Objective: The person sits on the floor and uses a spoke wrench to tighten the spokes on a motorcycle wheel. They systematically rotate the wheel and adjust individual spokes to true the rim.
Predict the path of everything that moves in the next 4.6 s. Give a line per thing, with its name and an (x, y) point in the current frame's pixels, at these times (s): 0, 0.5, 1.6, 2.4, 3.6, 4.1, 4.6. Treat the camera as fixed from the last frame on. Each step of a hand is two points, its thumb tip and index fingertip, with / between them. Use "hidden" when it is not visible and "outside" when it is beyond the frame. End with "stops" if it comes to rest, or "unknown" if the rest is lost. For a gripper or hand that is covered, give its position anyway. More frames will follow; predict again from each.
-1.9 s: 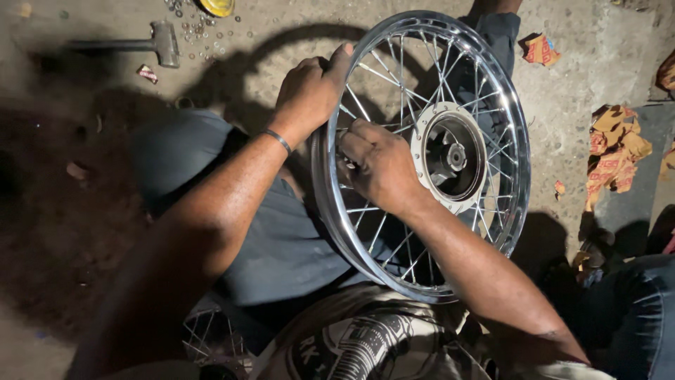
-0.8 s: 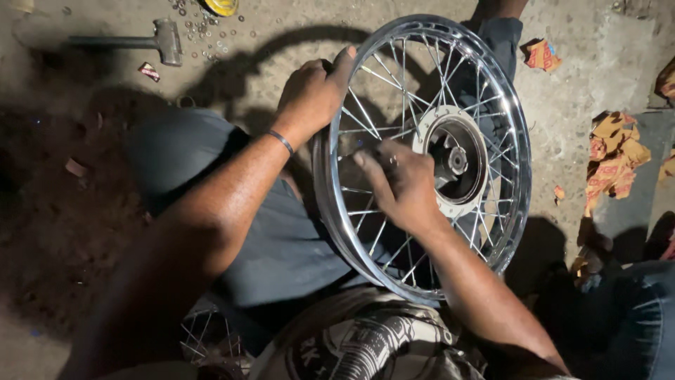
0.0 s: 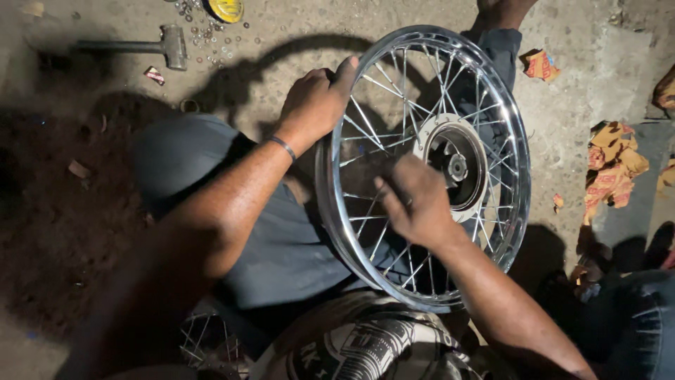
small metal spoke wrench: (392, 190) hidden (368, 119) (354, 148) (366, 115) (383, 168) hidden
left hand: (351, 62)/(337, 95) (348, 64)/(333, 96) (346, 59)/(330, 94) (344, 60)/(331, 94) (345, 58)/(327, 86) (341, 85)/(344, 63) (349, 91)/(347, 72)
right hand: (372, 186)/(383, 185) (350, 167)/(358, 162) (355, 116)/(350, 136) (362, 127)/(357, 137) (357, 104)/(352, 127) (385, 173)/(379, 164) (378, 148)/(385, 160)

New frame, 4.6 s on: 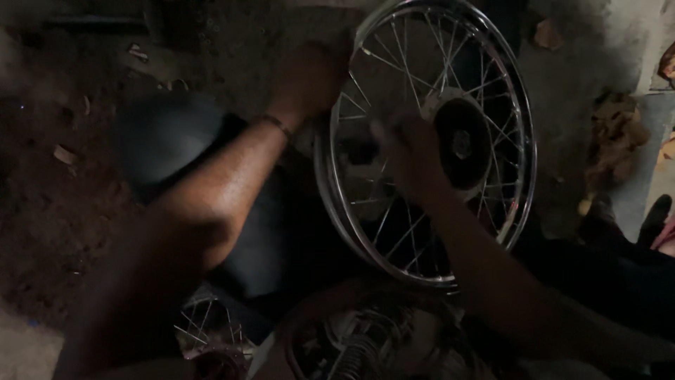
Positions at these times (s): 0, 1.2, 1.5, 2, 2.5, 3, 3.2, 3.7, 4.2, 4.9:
small metal spoke wrench: hidden (365, 89) (368, 89) (373, 91) (377, 112) (381, 133) (392, 121) (368, 149) (346, 176) (342, 170)
left hand: (344, 65)/(342, 45) (342, 34)/(328, 65) (346, 45)/(335, 52) (340, 32)/(322, 65) (326, 68)/(332, 37) (344, 32)/(328, 68) (346, 30)/(328, 63) (341, 44)/(330, 61) (341, 35)/(331, 74) (342, 32)/(327, 67)
right hand: (377, 126)/(384, 138) (350, 93)/(349, 119) (348, 146)/(355, 142) (359, 95)/(350, 116) (353, 100)/(353, 94) (390, 132)/(383, 144) (386, 109)/(375, 124) (354, 167)/(354, 159) (352, 194)/(338, 166) (353, 190)/(344, 144)

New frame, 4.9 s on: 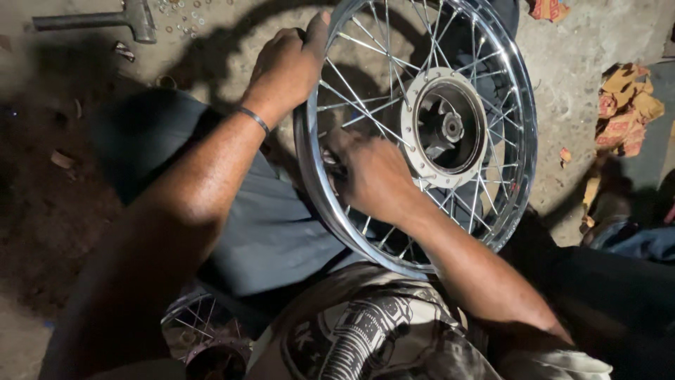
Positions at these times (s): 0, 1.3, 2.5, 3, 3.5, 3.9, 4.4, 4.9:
small metal spoke wrench: (331, 159) (332, 118) (329, 131) (322, 136) (515, 155) (499, 197) (345, 105) (330, 100)
left hand: (324, 13)/(312, 53) (340, 7)/(320, 3) (343, 10)/(333, 27) (340, 8)/(329, 27) (336, 34)/(314, 43) (309, 29)/(315, 57) outside/(320, 33) (326, 5)/(313, 39)
right hand: (344, 180)/(332, 132) (338, 141)/(336, 110) (348, 151)/(348, 129) (346, 153)/(347, 133) (514, 150)/(517, 149) (481, 198)/(484, 204) (340, 117)/(345, 90) (326, 107)/(323, 85)

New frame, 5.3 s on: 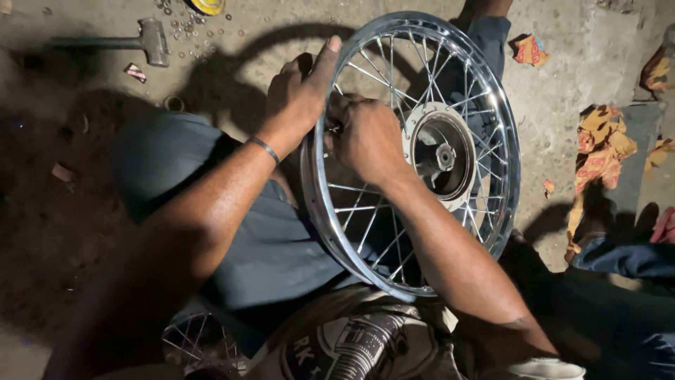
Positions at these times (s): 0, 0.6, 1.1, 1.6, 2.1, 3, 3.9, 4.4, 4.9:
small metal spoke wrench: (333, 129) (337, 130) (337, 126) (337, 129) (338, 132) (347, 157) (335, 137) stops
left hand: (334, 43)/(321, 75) (335, 47)/(321, 77) (336, 47)/(322, 78) (337, 50)/(323, 82) (337, 49)/(323, 80) (339, 52)/(320, 76) (338, 53)/(321, 79) (342, 57)/(326, 87) (343, 56)/(324, 85)
right hand: (330, 138)/(336, 118) (332, 143)/(336, 122) (334, 137)/(343, 123) (334, 139)/(332, 115) (329, 140)/(331, 117) (350, 162)/(344, 136) (333, 142)/(334, 121) (335, 143)/(334, 118) (334, 141)/(331, 114)

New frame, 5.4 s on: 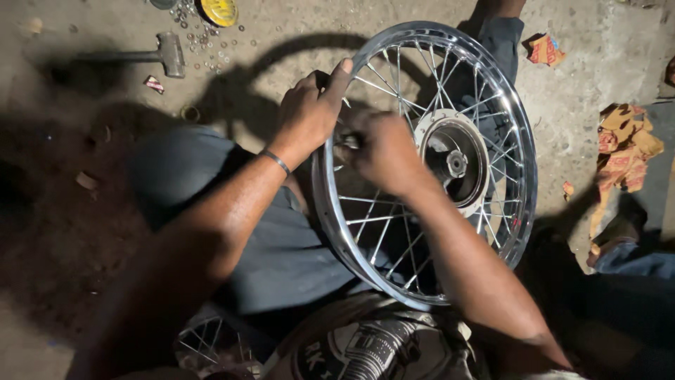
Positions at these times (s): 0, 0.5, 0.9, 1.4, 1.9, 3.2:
chrome spoked motorcycle wheel: (428, 164) (425, 163) (426, 163) (426, 163) (426, 163) (312, 128)
small metal spoke wrench: (349, 140) (347, 186) (344, 179) (343, 180) (348, 178) hidden
left hand: (346, 66)/(327, 95) (345, 65)/(326, 93) (346, 67)/(329, 93) (346, 65)/(330, 93) (346, 66)/(327, 90) (211, 103)/(212, 110)
right hand: (344, 152)/(348, 137) (352, 187)/(346, 165) (348, 184)/(345, 162) (346, 179)/(347, 161) (341, 178)/(350, 160) (308, 217)/(312, 199)

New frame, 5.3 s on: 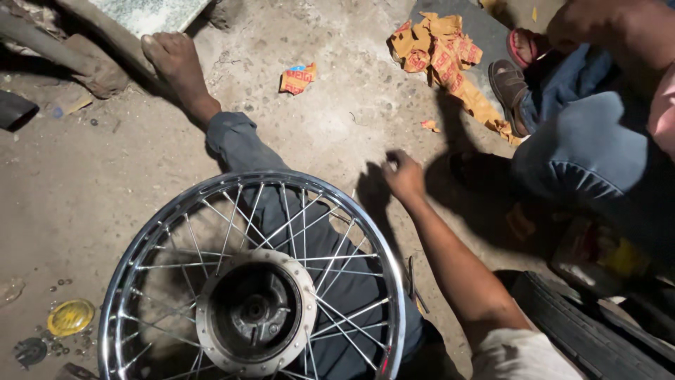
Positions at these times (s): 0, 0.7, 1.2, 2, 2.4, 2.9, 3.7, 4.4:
chrome spoked motorcycle wheel: (253, 306) (263, 285) (259, 289) (263, 285) (264, 286) (267, 282) (262, 286) (262, 288)
small metal spoke wrench: hidden hidden outside outside (219, 376) (217, 377) outside outside
left hand: (101, 352)/(129, 347) (102, 360)/(150, 332) (116, 317)/(166, 325) (123, 310)/(167, 317) (122, 312)/(168, 317) (123, 309)/(167, 311) (117, 318)/(160, 323) (119, 319)/(161, 325)
right hand: (383, 162)/(389, 151) (285, 252)/(281, 246) (215, 378)/(195, 379) (214, 377)/(190, 375) (218, 379)/(197, 373) outside/(194, 370) outside outside

